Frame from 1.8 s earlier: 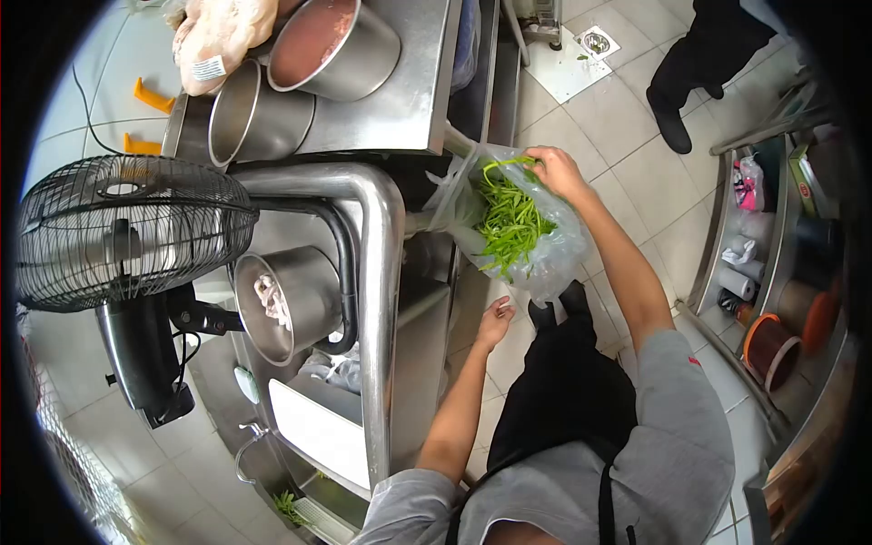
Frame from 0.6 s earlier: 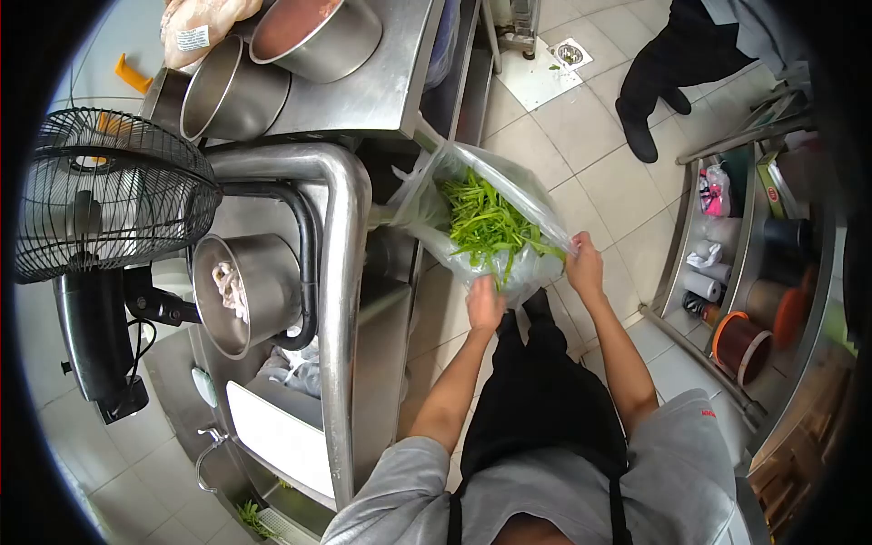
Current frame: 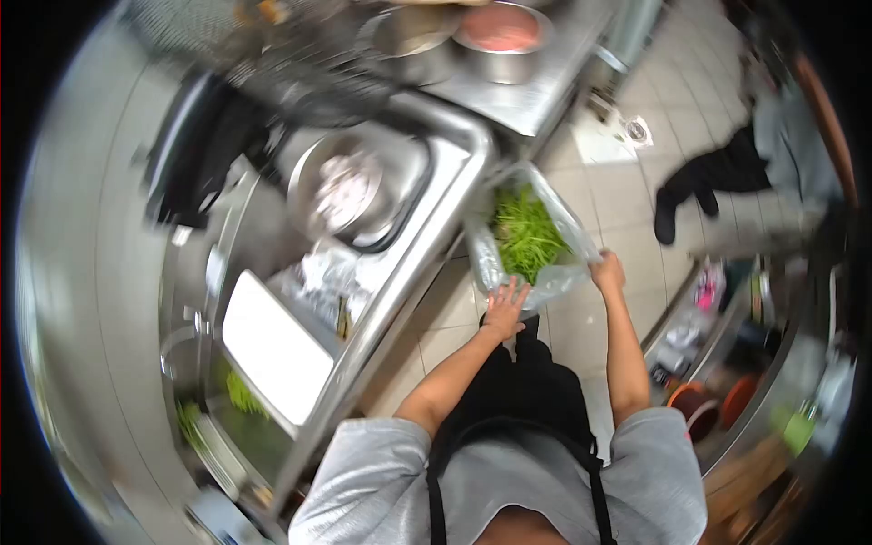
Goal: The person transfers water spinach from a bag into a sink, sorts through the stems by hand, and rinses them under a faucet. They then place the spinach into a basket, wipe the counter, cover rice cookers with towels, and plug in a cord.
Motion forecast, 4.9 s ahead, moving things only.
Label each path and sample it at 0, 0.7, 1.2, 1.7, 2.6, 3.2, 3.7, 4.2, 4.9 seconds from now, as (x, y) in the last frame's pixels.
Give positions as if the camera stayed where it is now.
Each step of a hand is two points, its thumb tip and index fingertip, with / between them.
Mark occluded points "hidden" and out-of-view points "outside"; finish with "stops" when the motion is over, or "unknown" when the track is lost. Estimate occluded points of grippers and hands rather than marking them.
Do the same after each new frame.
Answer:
clear plastic bag of green trimmings: (529, 234) (356, 406) stops
single water spinach stem: hidden hidden hidden hidden (270, 351) (242, 380) (234, 419) (239, 428) hidden
left hand: (520, 326)/(526, 285) (372, 468)/(365, 460) (324, 511)/(325, 507) (260, 505)/(263, 501) (250, 462)/(252, 455) (247, 465)/(248, 458) (244, 465)/(244, 457) (244, 468)/(245, 461) (251, 466)/(251, 459)
right hand: (591, 263)/(602, 254) (253, 388)/(257, 380) (234, 437)/(232, 428) (249, 408)/(250, 403) (263, 349)/(269, 342) (233, 370)/(236, 372) (220, 404)/(223, 405) (225, 417)/(227, 419) (238, 392)/(229, 390)

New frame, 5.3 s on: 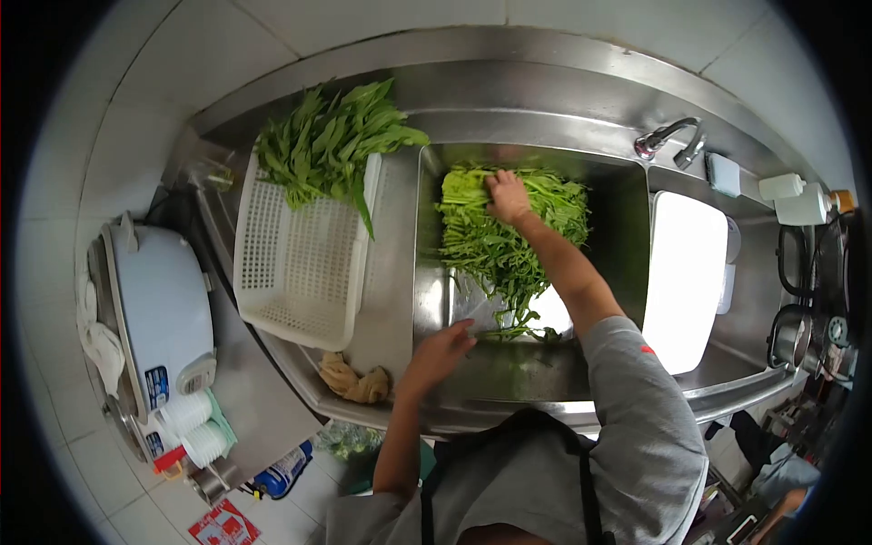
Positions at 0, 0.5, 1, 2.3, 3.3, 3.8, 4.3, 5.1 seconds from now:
bunch of water spinach: (507, 191) (529, 195) (553, 192) (618, 151) (576, 244) (595, 252) (594, 254) (607, 248)
loose water spinach stalks: hidden hidden hidden hidden hidden hidden (566, 282) (528, 244)
left hand: (471, 342)/(469, 323) (496, 224)/(479, 205) (535, 197)/(550, 190) (497, 213)/(523, 187) (571, 281)/(563, 264) (571, 294)/(562, 279) (555, 295)/(546, 302) (507, 249)/(504, 240)
right hand: (487, 206)/(489, 182) (513, 202)/(512, 180) (548, 190)/(553, 168) (616, 132)/(613, 110) (582, 237)/(587, 219) (607, 249)/(613, 227) (602, 249)/(600, 233) (599, 261)/(594, 232)

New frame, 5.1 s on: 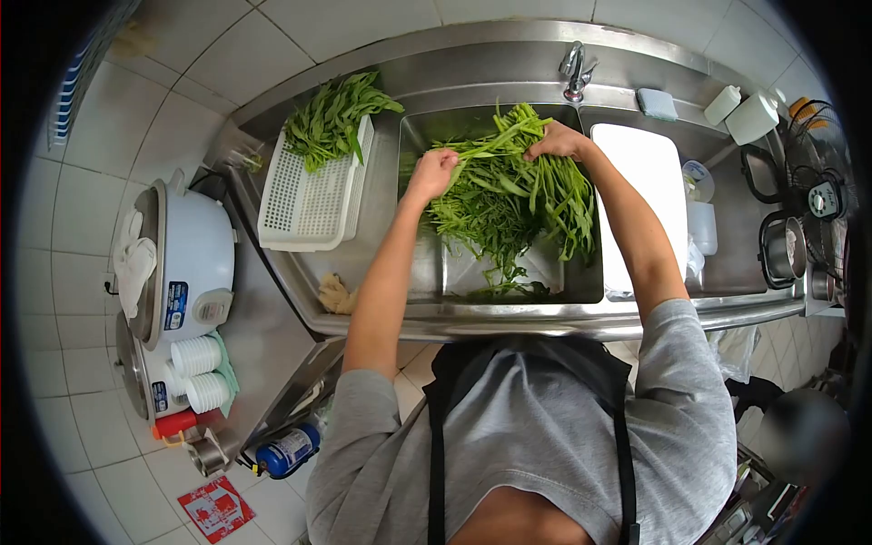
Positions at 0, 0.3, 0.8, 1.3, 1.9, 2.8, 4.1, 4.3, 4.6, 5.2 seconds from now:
bunch of water spinach: (556, 174) (564, 167) (514, 192) (545, 173) (537, 165) (564, 156) (553, 161) (533, 153) stops
loose water spinach stalks: (470, 155) (450, 165) (456, 153) (446, 153) (514, 166) (442, 148) (478, 161) (491, 161) (487, 166) hidden
left hand: (453, 157)/(453, 156) (431, 171)/(433, 169) (448, 153)/(453, 153) (420, 166)/(427, 159) (518, 170)/(515, 153) (404, 128)/(429, 140) (482, 149)/(487, 162) (492, 158)/(496, 174) (487, 165)/(487, 184) (497, 173)/(485, 175)
right hand: (527, 157)/(523, 143) (548, 140)/(543, 129) (490, 181)/(484, 165) (528, 143)/(528, 137) (522, 137)/(519, 134) (563, 113)/(561, 114) (534, 108)/(537, 113) (522, 100)/(523, 107) (510, 107)/(506, 107) (516, 109)/(522, 109)

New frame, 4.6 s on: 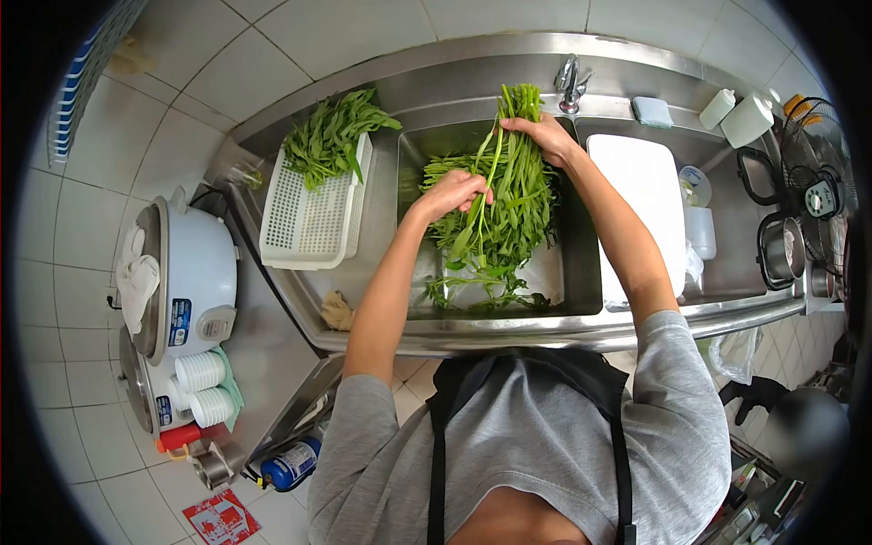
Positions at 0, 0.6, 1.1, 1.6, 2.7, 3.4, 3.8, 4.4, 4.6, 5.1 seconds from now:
bunch of water spinach: (520, 166) (524, 170) (526, 178) (525, 197) (548, 212) (526, 220) (526, 221) (529, 223) (553, 212) (528, 217)
left hand: (485, 183)/(485, 201) (495, 190)/(483, 192) (485, 186)/(479, 185) (439, 182)/(453, 193) (494, 216)/(491, 215) (489, 190)/(491, 199) (492, 182)/(496, 191) (475, 180)/(468, 186) (458, 219)/(449, 220) (507, 203)/(497, 199)
right hand: (506, 124)/(503, 123) (512, 126)/(518, 125) (513, 136)/(517, 136) (514, 161)/(515, 159) (514, 177)/(515, 176) (506, 171)/(506, 176) (502, 174)/(503, 179) (506, 185)/(506, 184) (538, 179)/(534, 180) (516, 181)/(511, 177)

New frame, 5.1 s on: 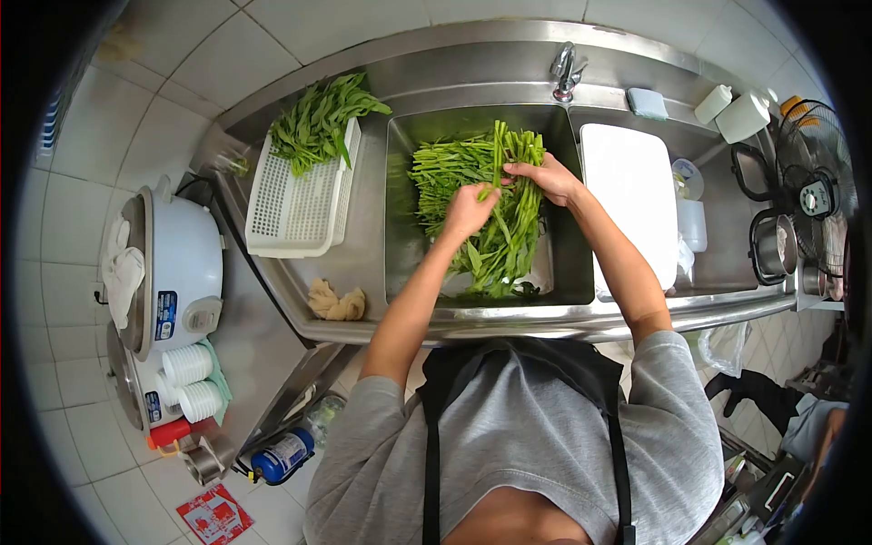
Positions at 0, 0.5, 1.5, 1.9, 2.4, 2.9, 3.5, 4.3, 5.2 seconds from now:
bunch of water spinach: (520, 204) (518, 198) (508, 199) (504, 199) (511, 188) (535, 183) (518, 243) (513, 201) (537, 194)
left hand: (499, 190)/(489, 186) (501, 203)/(494, 214) (477, 179)/(489, 186) (457, 164)/(466, 177) (485, 178)/(479, 175) (489, 180)/(496, 186) (399, 185)/(405, 202) (500, 227)/(494, 214) (471, 213)/(463, 213)
right hand: (509, 167)/(504, 163) (496, 156)/(495, 155) (486, 159)/(492, 160) (476, 160)/(486, 160) (488, 150)/(496, 153) (502, 152)/(506, 150) (483, 236)/(483, 227) (501, 163)/(495, 154) (504, 150)/(509, 151)

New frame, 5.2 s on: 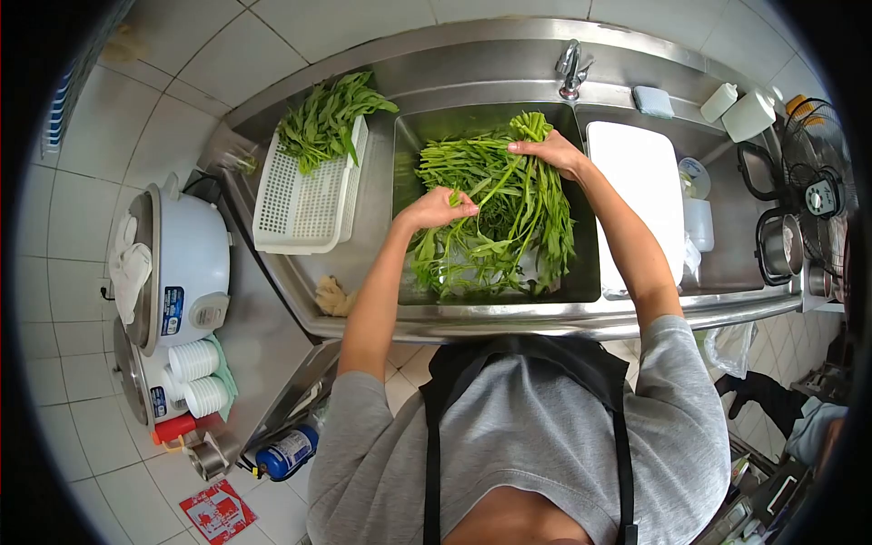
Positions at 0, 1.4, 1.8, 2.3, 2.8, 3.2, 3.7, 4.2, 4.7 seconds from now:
bunch of water spinach: (544, 191) (551, 197) (562, 193) (520, 257) (505, 234) (530, 216) (533, 183) (541, 183) (544, 212)
leafy water spinach stalk: (477, 207) (434, 167) (388, 238) (423, 270) (424, 260) (453, 222) (467, 227) (480, 226) (453, 241)
left hand: (478, 210)/(470, 210) (453, 166)/(445, 167) (442, 227)/(426, 222) (475, 278)/(463, 274) (450, 216)/(438, 228) (475, 182)/(470, 188) (496, 181)/(492, 183) (503, 193)/(496, 191) (444, 189)/(448, 194)
right hand: (510, 147)/(515, 148) (525, 189)/(519, 177) (538, 169)/(536, 164) (491, 248)/(493, 245) (476, 223)/(477, 221) (499, 187)/(497, 181) (514, 137)/(515, 139) (521, 133)/(524, 139) (519, 181)/(519, 178)

